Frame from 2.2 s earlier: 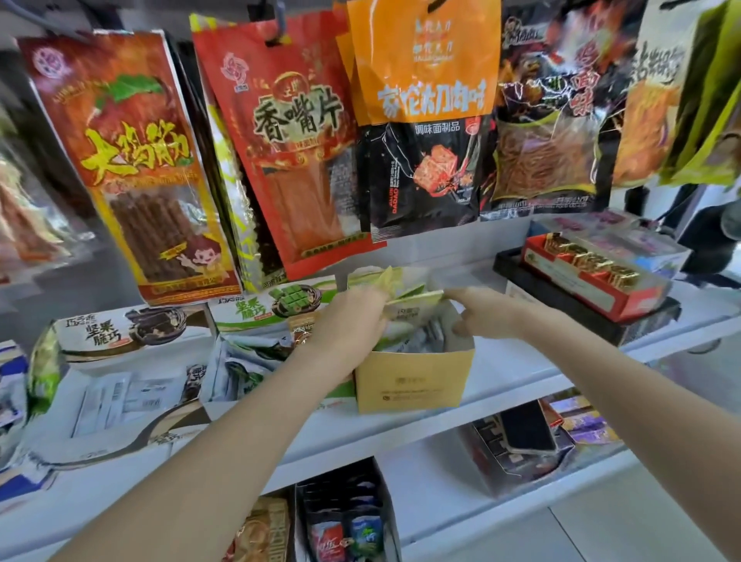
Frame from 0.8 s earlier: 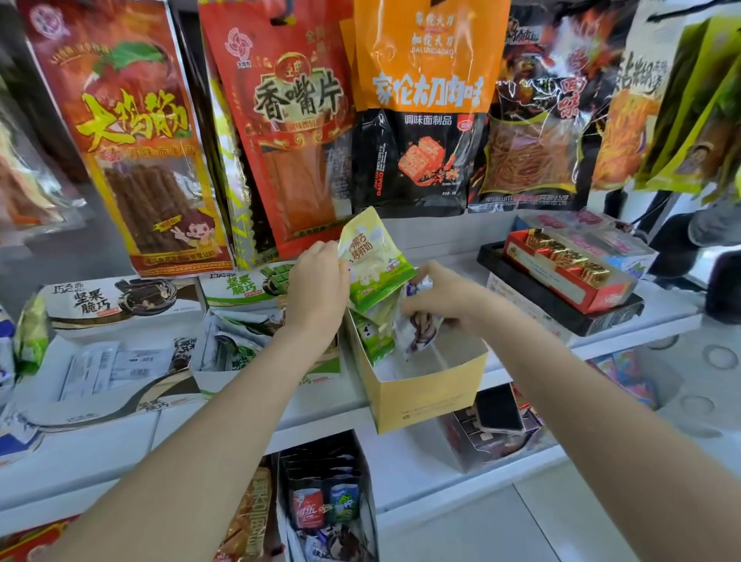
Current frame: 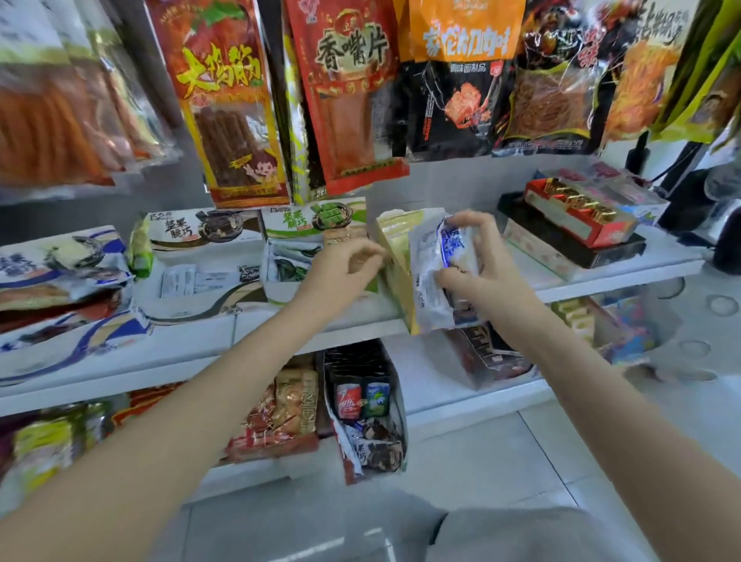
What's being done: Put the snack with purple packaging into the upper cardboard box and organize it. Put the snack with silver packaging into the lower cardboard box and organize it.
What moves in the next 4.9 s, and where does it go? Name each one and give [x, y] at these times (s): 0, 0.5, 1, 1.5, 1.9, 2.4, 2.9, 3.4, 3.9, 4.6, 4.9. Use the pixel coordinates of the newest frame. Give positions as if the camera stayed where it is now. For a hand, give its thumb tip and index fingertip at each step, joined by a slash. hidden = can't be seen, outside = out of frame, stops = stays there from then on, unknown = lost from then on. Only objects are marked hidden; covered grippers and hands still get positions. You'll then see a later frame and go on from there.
bunch of blue-white chocolate packets: [443, 272] [291, 407] [238, 350] [141, 282] [2, 250] [3, 305] [46, 299] [50, 307] stops
gold snack packet: [46, 297] [46, 297] [46, 297] [46, 297] [46, 297] [46, 297] [46, 297] [31, 303] [7, 272] [148, 328] [240, 381]
left hand: [379, 256]/[387, 252] [267, 408]/[274, 399] [212, 357]/[206, 343] [54, 327]/[47, 301] [27, 336]/[21, 333] [12, 339]/outside [32, 333]/[19, 290] [10, 346]/[26, 323] [9, 351]/[18, 341] [48, 340]/[60, 310] [204, 389]/[207, 358]
right hand: [432, 275]/[441, 228] [284, 408]/[292, 379] [256, 346]/[249, 338] [152, 279]/[157, 276] [23, 247]/[35, 230] [20, 309]/[14, 303] [43, 274]/[47, 261] [7, 310]/[46, 296] outside [155, 315]/[142, 322] [237, 357]/[226, 351]

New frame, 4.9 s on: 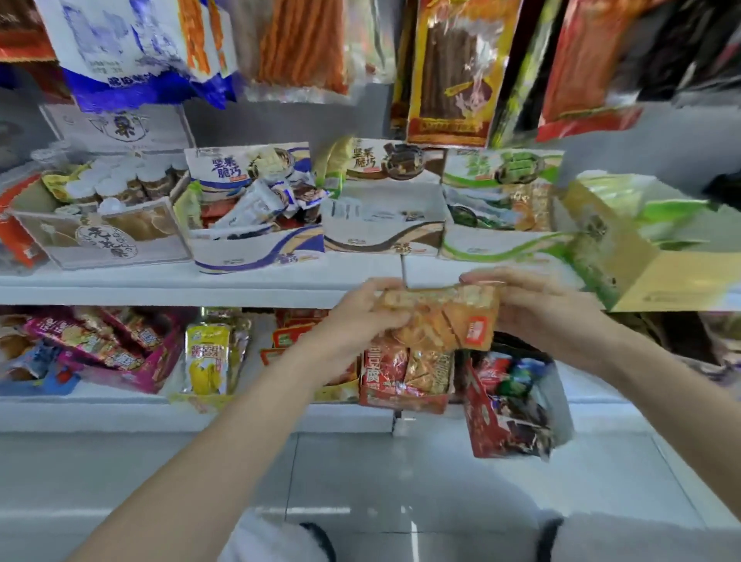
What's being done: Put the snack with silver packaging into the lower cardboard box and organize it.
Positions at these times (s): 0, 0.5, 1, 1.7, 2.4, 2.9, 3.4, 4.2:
gold snack packet: [442, 317] [465, 360] [426, 363] stops
red snack packet: [218, 211] [218, 211] [218, 211] [218, 211] [221, 209] [220, 196] [216, 170] [401, 314]
left hand: [412, 316]/[409, 287] [395, 367]/[403, 351] [377, 411]/[371, 405] [323, 313]/[336, 306] [197, 250]/[197, 215] [197, 247]/[201, 224] [222, 258]/[220, 215] [386, 337]/[385, 326]
right hand: [491, 283]/[459, 278] [487, 340]/[487, 332] [449, 340]/[433, 329] [401, 326]/[394, 293] [216, 221]/[225, 198] [208, 182]/[217, 185] [216, 136]/[211, 133] [380, 315]/[382, 292]

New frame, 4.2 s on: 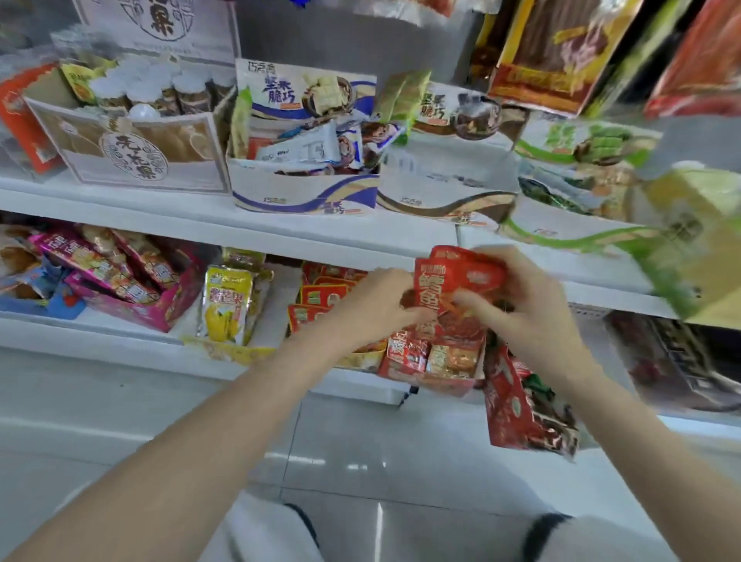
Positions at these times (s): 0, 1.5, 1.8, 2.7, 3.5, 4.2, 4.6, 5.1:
red snack packet: [457, 290] [417, 334] [413, 331] [413, 331] [413, 331] [413, 331] [413, 331] hidden
red snack packet: hidden hidden hidden [263, 161] [288, 116] [318, 64] [410, 183] [443, 329]
left hand: [440, 313]/[437, 301] [392, 367]/[391, 356] [298, 231]/[312, 220] [241, 154]/[232, 137] [247, 156]/[243, 118] [260, 168]/[260, 158] [369, 183]/[362, 147] [392, 292]/[404, 273]
right hand: [449, 288]/[455, 262] [430, 329]/[450, 294] [400, 239]/[401, 199] [235, 168]/[250, 150] [269, 140]/[277, 127] [344, 71]/[371, 41] [420, 212]/[452, 152] [461, 318]/[463, 281]

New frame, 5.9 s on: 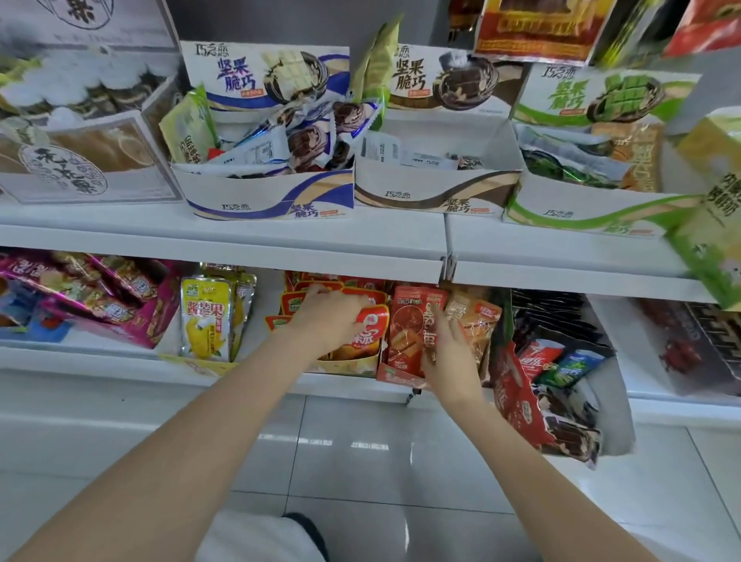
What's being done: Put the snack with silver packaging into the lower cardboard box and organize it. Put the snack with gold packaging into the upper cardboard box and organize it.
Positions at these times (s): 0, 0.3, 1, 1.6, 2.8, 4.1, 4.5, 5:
bunch of blue-white chocolate packets: [289, 141] [289, 141] [289, 141] [289, 141] [261, 156] [285, 144] stops
red snack packet: hidden hidden hidden [192, 143] [192, 143] [174, 70] [311, 112] [437, 315]
green milk candy packet: [189, 127] [189, 127] [189, 127] [189, 127] [175, 128] [148, 105] [188, 103] [318, 298]
left hand: [367, 317]/[371, 299] [352, 299]/[370, 261] [340, 277]/[352, 253] [182, 158]/[150, 111] [195, 162]/[159, 115] [182, 143]/[111, 77] [160, 118]/[144, 85] [296, 246]/[311, 248]
right hand: [427, 350]/[431, 299] [431, 366]/[402, 349] [462, 330]/[438, 284] [233, 165]/[217, 104] [269, 142]/[251, 164] [264, 50]/[231, 35] [351, 142]/[356, 70] [469, 310]/[467, 268]

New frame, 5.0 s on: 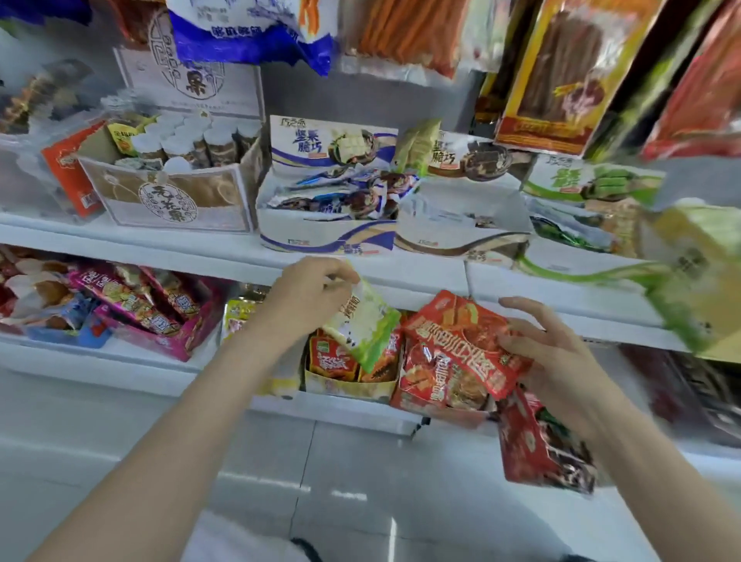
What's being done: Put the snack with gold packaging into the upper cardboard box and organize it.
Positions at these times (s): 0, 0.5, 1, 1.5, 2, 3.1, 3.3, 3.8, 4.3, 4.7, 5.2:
bunch of green milk candy packets: hidden hidden hidden hidden hidden outside outside outside outside [732, 227] [732, 227]
red snack packet: [469, 341] [471, 341] [471, 373] [432, 368] [433, 365] [432, 372] stops
green milk candy packet: [362, 323] [401, 385] [383, 384] [367, 369] [369, 376] outside outside outside outside [740, 239] [740, 239]
left hand: [353, 278]/[363, 281] [426, 344]/[421, 340] [379, 346]/[393, 351] [361, 329]/[376, 331] [365, 329]/[375, 346] outside outside/[740, 275] outside outside [727, 255]/[723, 252] [735, 250]/[715, 257]
right hand: [492, 340]/[492, 306] [512, 345]/[510, 319] [490, 361]/[491, 344] [433, 364]/[442, 333] [444, 370]/[466, 335] outside outside [739, 238]/[737, 233] outside outside [726, 274]/[692, 301]

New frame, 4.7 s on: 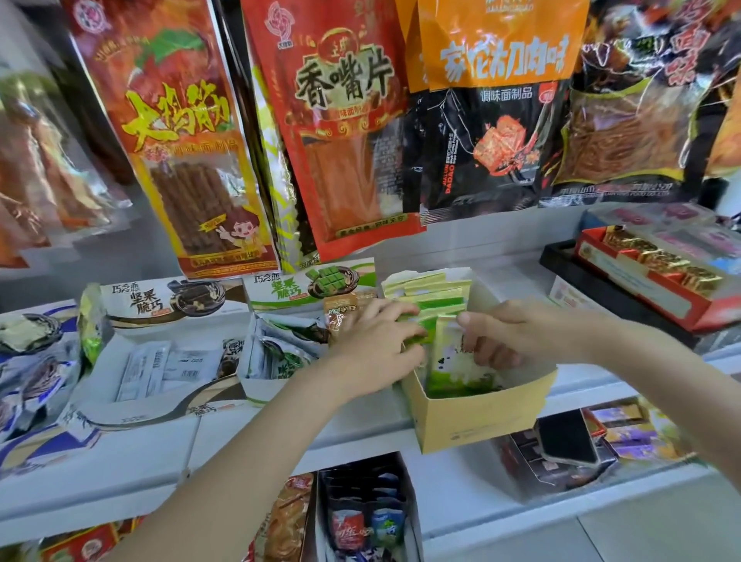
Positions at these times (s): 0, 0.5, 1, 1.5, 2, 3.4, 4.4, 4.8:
bunch of blue-white chocolate packets: [29, 394] [29, 394] [29, 394] [29, 394] [29, 394] [29, 394] [9, 384] [17, 393]
green milk candy packet: [461, 357] [467, 338] [453, 359] [453, 359] [453, 359] hidden hidden hidden
purple-white chocolate packet: hidden hidden [466, 367] [462, 305] [191, 363] outside outside outside
left hand: [419, 339]/[431, 327] [417, 335]/[425, 335] [411, 337]/[419, 336] [330, 383]/[346, 361] [97, 459]/[111, 407] outside outside outside
right hand: [453, 316]/[461, 351] [430, 355]/[449, 368] [443, 358]/[467, 365] [479, 274]/[490, 279] [218, 344]/[221, 356] outside outside outside

